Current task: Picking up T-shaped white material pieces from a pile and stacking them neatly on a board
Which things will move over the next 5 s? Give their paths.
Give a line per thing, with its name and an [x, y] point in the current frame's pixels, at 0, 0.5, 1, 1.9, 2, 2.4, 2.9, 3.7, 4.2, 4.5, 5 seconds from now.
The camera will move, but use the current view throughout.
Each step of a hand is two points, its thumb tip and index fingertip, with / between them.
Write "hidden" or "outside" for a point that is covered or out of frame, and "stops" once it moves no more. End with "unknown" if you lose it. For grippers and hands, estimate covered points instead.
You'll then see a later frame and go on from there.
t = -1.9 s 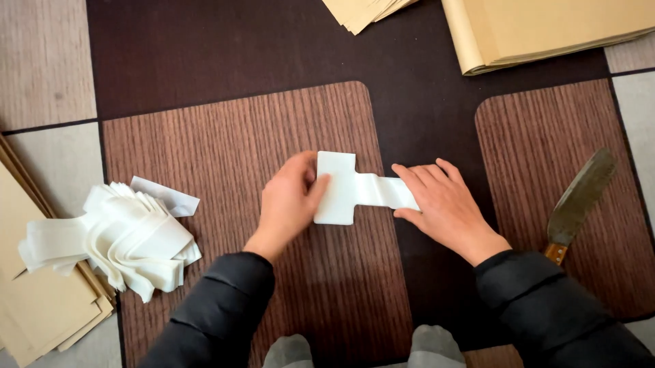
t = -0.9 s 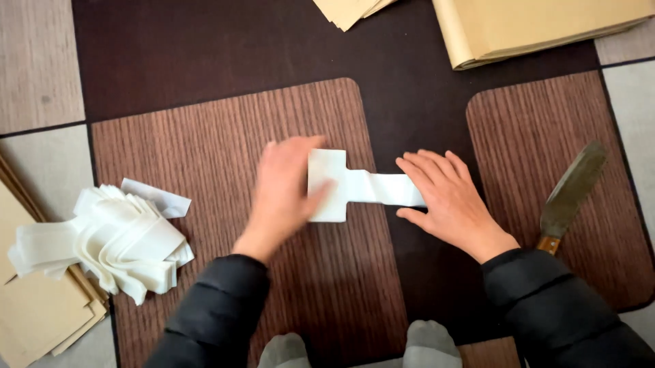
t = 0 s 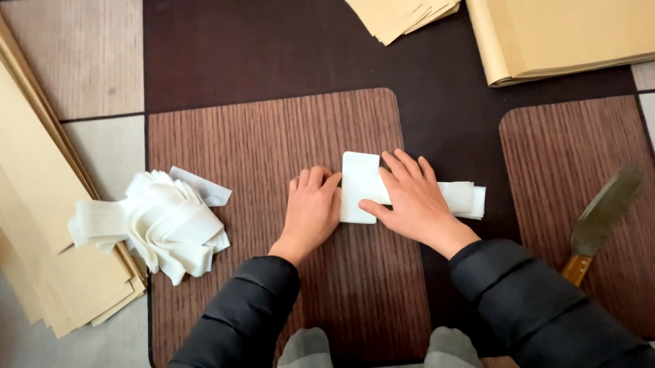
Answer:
bunch of white T-shaped pieces: hidden hidden hidden hidden hidden hidden hidden [198, 259] [192, 249] [208, 261] [219, 263]
left hand: [337, 192]/[339, 179] [344, 209]/[337, 172] [349, 229]/[337, 174] [339, 203]/[339, 159] [338, 202]/[340, 158] [317, 219]/[311, 184] [175, 239]/[150, 231] [218, 246]/[198, 243] [192, 249]/[190, 247] [211, 280]/[197, 303] [211, 232]/[188, 209]
right hand: [360, 205]/[382, 173] [369, 196]/[385, 159] [370, 191]/[378, 152] [375, 191]/[384, 169] [374, 191]/[383, 169] [391, 185]/[398, 160] [364, 240]/[359, 219] [344, 288]/[336, 268] [345, 285]/[338, 269] stops

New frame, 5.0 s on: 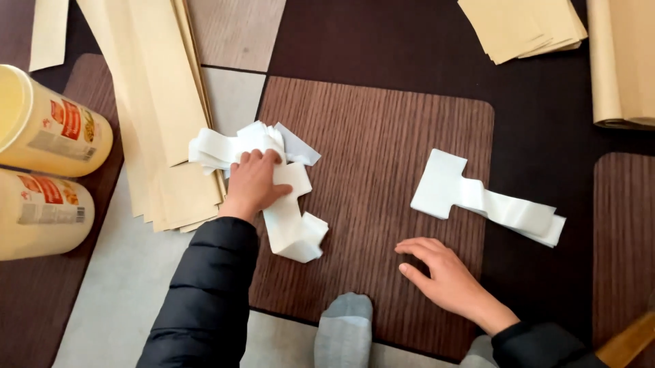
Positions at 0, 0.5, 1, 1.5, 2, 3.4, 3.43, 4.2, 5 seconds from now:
bunch of white T-shaped pieces: [288, 217] [284, 238] [312, 210] [300, 245] [295, 233] [285, 239] [284, 239] [288, 239] [284, 234]
left hand: [290, 188]/[277, 164] [278, 222]/[258, 196] [300, 223]/[297, 214] [278, 270]/[290, 268] [300, 248]/[299, 210] [330, 250]/[341, 203] [328, 246]/[342, 202] [326, 260]/[334, 191] [320, 249]/[321, 185]
right hand: [402, 266]/[396, 252] [403, 267]/[396, 252] [404, 242]/[396, 229] [404, 245]/[395, 234] [402, 245]/[395, 235] [401, 247]/[395, 240] [401, 247]/[395, 240] [332, 255]/[332, 213] [316, 250]/[323, 205]

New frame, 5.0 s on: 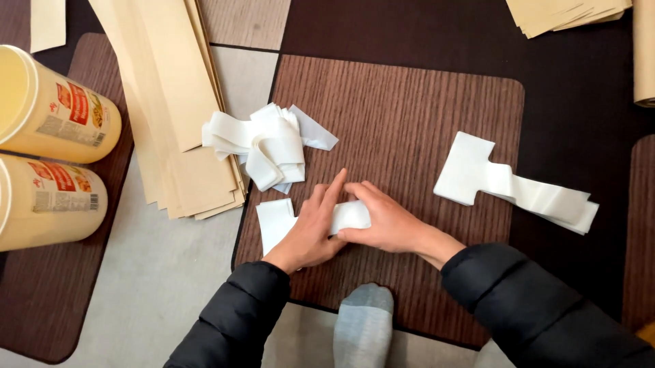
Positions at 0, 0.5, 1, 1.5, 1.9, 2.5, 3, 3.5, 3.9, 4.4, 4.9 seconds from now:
bunch of white T-shaped pieces: [305, 223] [305, 221] [296, 225] [287, 228] [304, 228] [315, 227] [309, 231] [343, 213] stops
thin white T-shaped piece: hidden hidden hidden hidden hidden hidden [306, 222] [355, 196] [452, 206] [500, 194] [502, 187]
left hand: [341, 237]/[342, 172] [336, 235]/[344, 171] [330, 234]/[342, 186] [313, 242]/[332, 186] [327, 237]/[344, 183] [316, 220]/[298, 190] [250, 218]/[248, 224] [346, 200]/[361, 184] [421, 172]/[433, 164] [447, 160]/[441, 153] [455, 155]/[450, 144]
right hand: [338, 239]/[343, 193] [361, 223]/[345, 190] [379, 214]/[361, 194] [374, 217]/[362, 191] [338, 223]/[340, 187] [366, 222]/[363, 202] [353, 247]/[340, 214] [355, 218]/[366, 138] [481, 224]/[476, 229] [573, 218]/[571, 214] [574, 208]/[584, 208]

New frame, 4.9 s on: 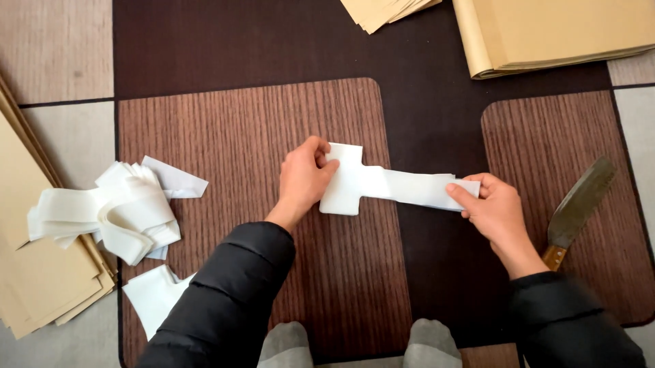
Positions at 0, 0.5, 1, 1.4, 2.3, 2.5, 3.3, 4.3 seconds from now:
thin white T-shaped piece: [387, 185] [385, 185] [385, 184] [382, 182] [376, 187] [375, 203] [378, 191] [385, 183]
left hand: [335, 166]/[328, 155] [335, 166]/[324, 140] [334, 165]/[320, 136] [333, 174]/[324, 152] [299, 165]/[291, 142] [315, 165]/[320, 158] [313, 188]/[332, 172] [329, 195]/[329, 177]
right hand: [451, 188]/[460, 185] [449, 192]/[469, 184] [460, 190]/[479, 182] [404, 205]/[411, 162] [392, 203]/[401, 197] [388, 220]/[392, 213] [451, 197]/[457, 197] [478, 205]/[473, 158]

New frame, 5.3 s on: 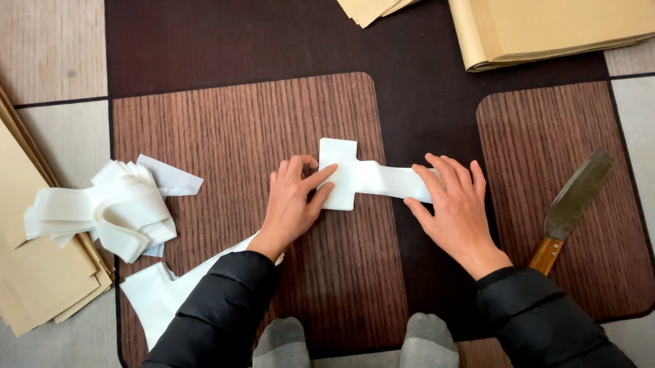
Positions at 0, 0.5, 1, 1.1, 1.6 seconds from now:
left hand: [328, 187]/[335, 168] [310, 189]/[316, 172] [257, 250]/[245, 225] [266, 258]/[248, 229] [234, 237]/[234, 231]
right hand: [408, 199]/[416, 168] [432, 187]/[445, 161] [470, 176]/[473, 161] [462, 180]/[464, 164] [357, 211]/[350, 200]

